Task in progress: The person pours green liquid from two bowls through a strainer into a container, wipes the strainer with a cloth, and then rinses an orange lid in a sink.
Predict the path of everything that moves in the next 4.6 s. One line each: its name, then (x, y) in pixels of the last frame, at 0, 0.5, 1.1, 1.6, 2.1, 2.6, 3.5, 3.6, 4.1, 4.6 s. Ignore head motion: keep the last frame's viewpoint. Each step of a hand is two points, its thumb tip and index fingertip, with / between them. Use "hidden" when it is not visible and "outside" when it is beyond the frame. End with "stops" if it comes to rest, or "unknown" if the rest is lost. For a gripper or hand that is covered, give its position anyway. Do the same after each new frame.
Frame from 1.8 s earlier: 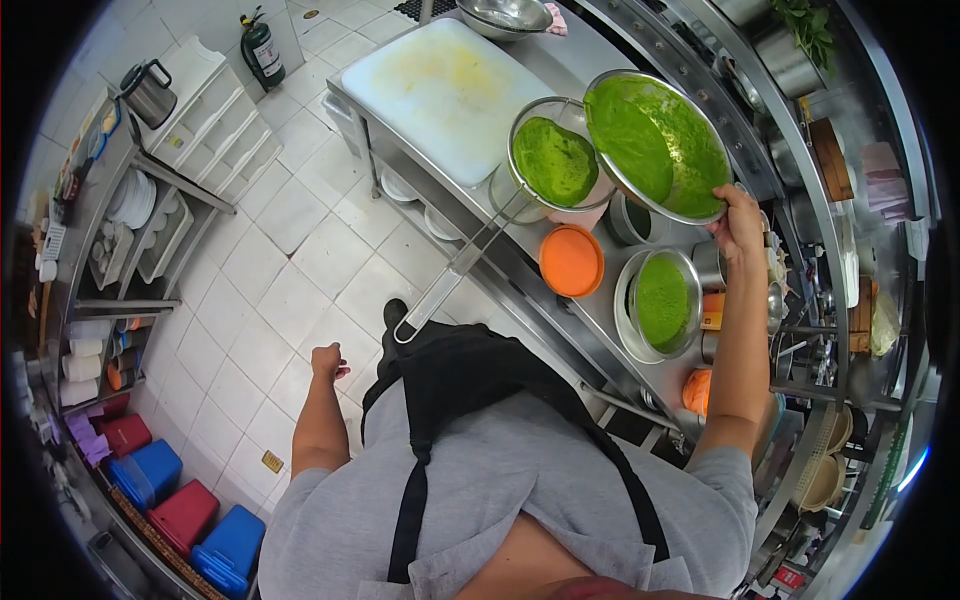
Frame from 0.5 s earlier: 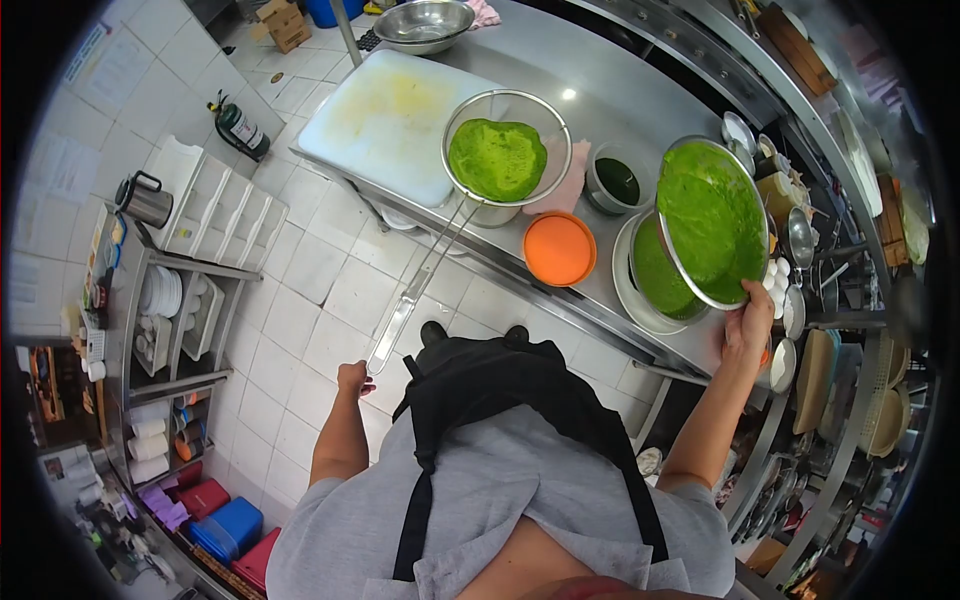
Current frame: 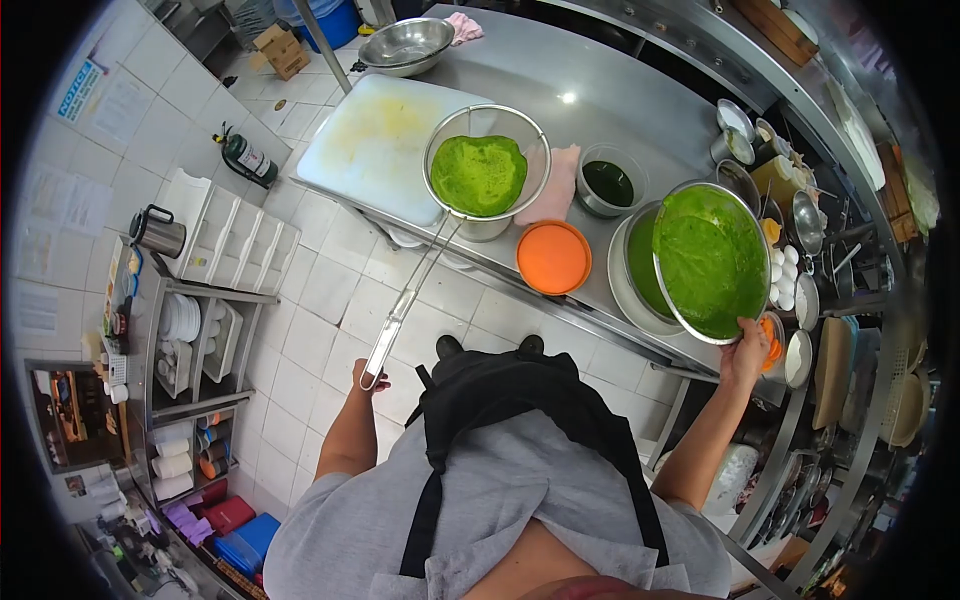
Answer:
large steel mixing bowl of green puree: (711, 262) (695, 247) (695, 251) (702, 254) (703, 257) (687, 234) (566, 121) (559, 117) (545, 112) (537, 111)
left hand: (378, 358)/(376, 363) (390, 260)/(425, 291) (390, 302)/(413, 312) (364, 395)/(358, 406) (394, 406)/(384, 410) (385, 385)/(383, 394) (366, 388)/(371, 396) (369, 387)/(374, 396) (376, 387)/(381, 395) (378, 390)/(383, 398)
right hand: (744, 317)/(742, 316) (735, 300)/(733, 301) (734, 305)/(731, 305) (739, 305)/(734, 306) (741, 303)/(735, 299) (740, 278)/(735, 275) (648, 136)/(642, 140) (639, 128)/(633, 134) (624, 111)/(620, 121) (615, 104)/(610, 115)

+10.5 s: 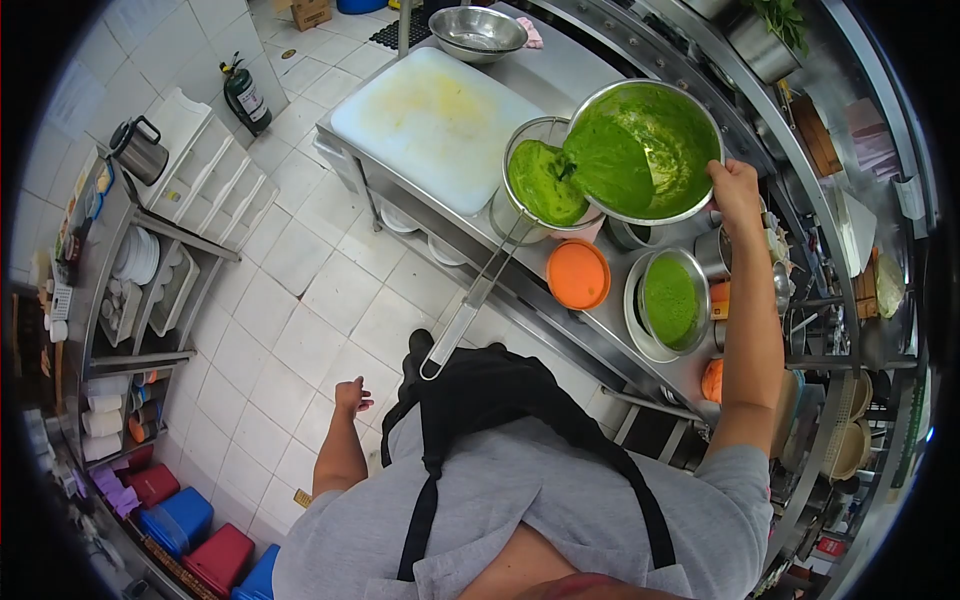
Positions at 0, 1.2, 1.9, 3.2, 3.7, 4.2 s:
large steel mixing bowl of green puree: (643, 151) (644, 151) (644, 150) (700, 246) (699, 241) (706, 280)
long-handled mesh strainer: (555, 172) (555, 172) (555, 172) (573, 178) (555, 177) (561, 178)
left hand: (361, 377)/(364, 386) (362, 376)/(364, 386) (364, 373)/(365, 383) (482, 328)/(480, 295) (444, 340)/(432, 306) (382, 383)/(374, 384)
right hand: (710, 161)/(702, 170) (709, 160)/(701, 170) (709, 160)/(702, 168) (743, 286)/(739, 286) (739, 284)/(736, 284) (737, 322)/(734, 320)

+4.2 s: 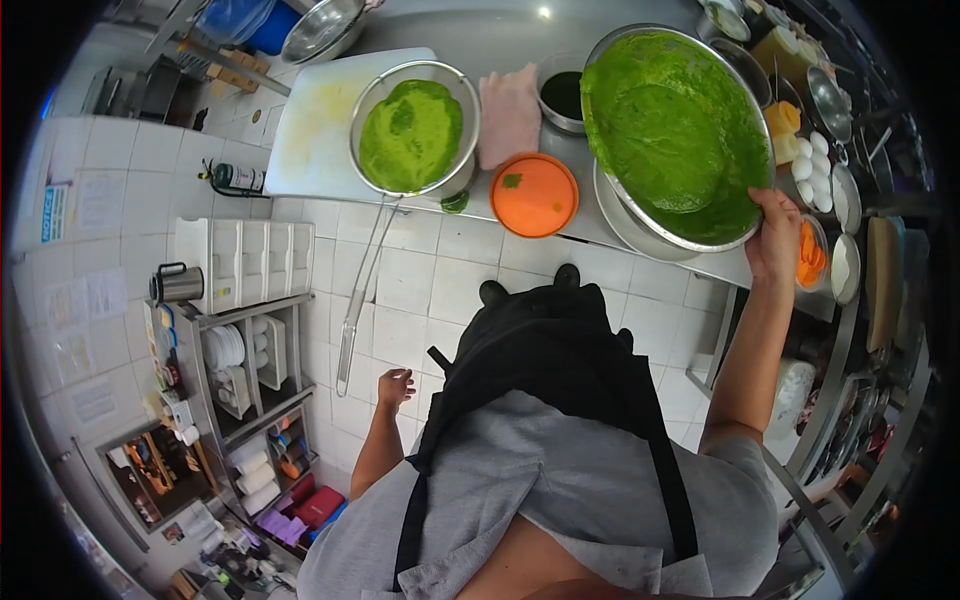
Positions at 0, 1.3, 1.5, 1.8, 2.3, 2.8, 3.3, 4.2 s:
large steel mixing bowl of green puree: (678, 138) (728, 171) (728, 180) (731, 184) (735, 168) (717, 148) (719, 149) (726, 167)
pale pink cloth: (509, 115) (511, 109) (509, 98) (507, 91) (533, 88) (438, 258) (418, 212) (452, 186)
left hand: (411, 371)/(409, 372) (539, 151)/(533, 130) (524, 132)/(510, 107) (519, 117)/(509, 100) (541, 110)/(518, 90) (438, 283)/(418, 273) (411, 222)/(395, 205) (455, 191)/(427, 181)
right hand: (755, 187)/(750, 184) (782, 229)/(782, 232) (783, 237)/(781, 236) (782, 243)/(778, 237) (783, 230)/(781, 226) (775, 203)/(772, 200) (777, 204)/(774, 200) (781, 227)/(778, 221)

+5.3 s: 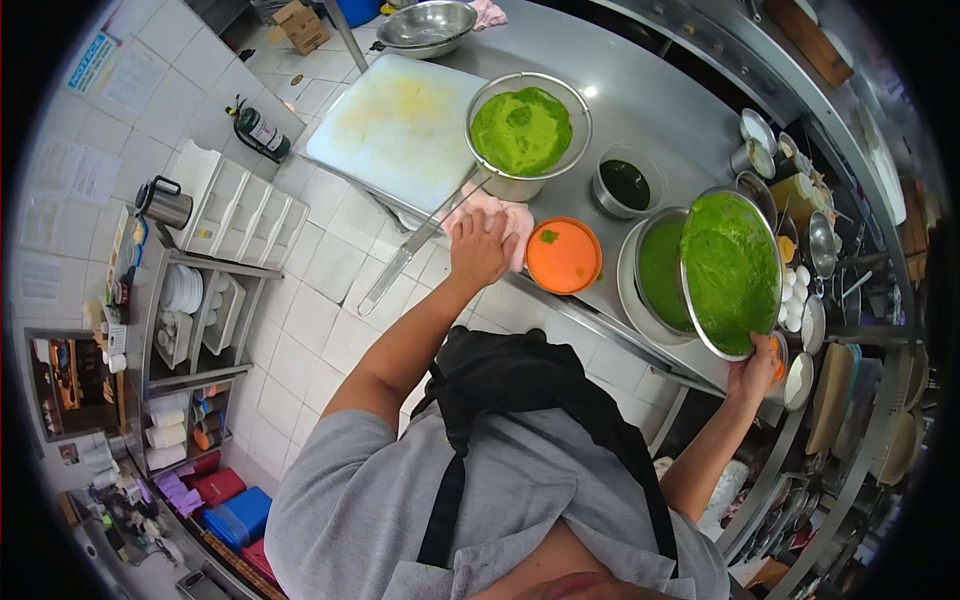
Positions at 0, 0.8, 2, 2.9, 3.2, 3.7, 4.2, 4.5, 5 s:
large steel mixing bowl of green puree: (730, 273) (634, 118) (588, 72) (586, 73) (583, 74) (587, 74) stops
left hand: (514, 236)/(503, 215) (378, 352)/(374, 349) (378, 381)/(379, 383) (383, 357)/(377, 346) (393, 310)/(364, 264) (395, 308)/(365, 264) (385, 299)/(380, 286) (385, 300)/(372, 275) (392, 309)/(370, 277)
right hand: (757, 332)/(755, 328) (712, 154)/(705, 157) (661, 64)/(656, 75) (658, 60)/(655, 75) (655, 58)/(652, 71) (658, 58)/(656, 73) stops

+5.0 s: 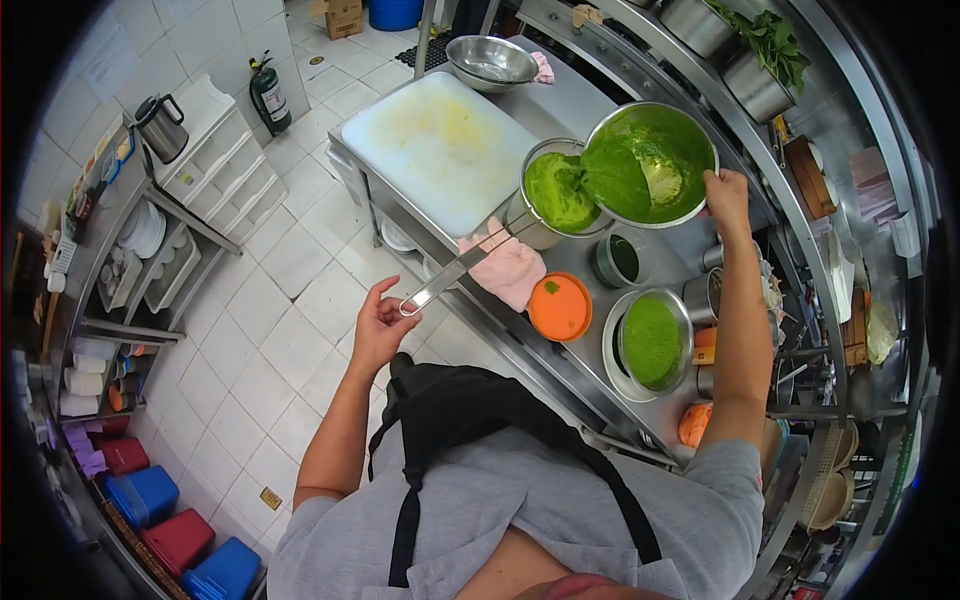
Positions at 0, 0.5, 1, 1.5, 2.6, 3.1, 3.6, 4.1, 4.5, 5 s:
large steel mixing bowl of green puree: (650, 165) (651, 163) (653, 160) (653, 161) (651, 160) (650, 160) (648, 159) (647, 160) (651, 162) (673, 187)
left hand: (418, 317)/(399, 280) (366, 369)/(358, 362) (356, 398)/(349, 397) (357, 395)/(351, 394) unknown
right hand: (707, 172)/(699, 181) (708, 170)/(700, 180) (709, 168)/(701, 177) (710, 169)/(702, 179) (710, 167)/(703, 176) (708, 166)/(702, 177) (706, 164)/(700, 173) (704, 163)/(699, 172) (709, 174)/(703, 180) (728, 214)/(722, 218)

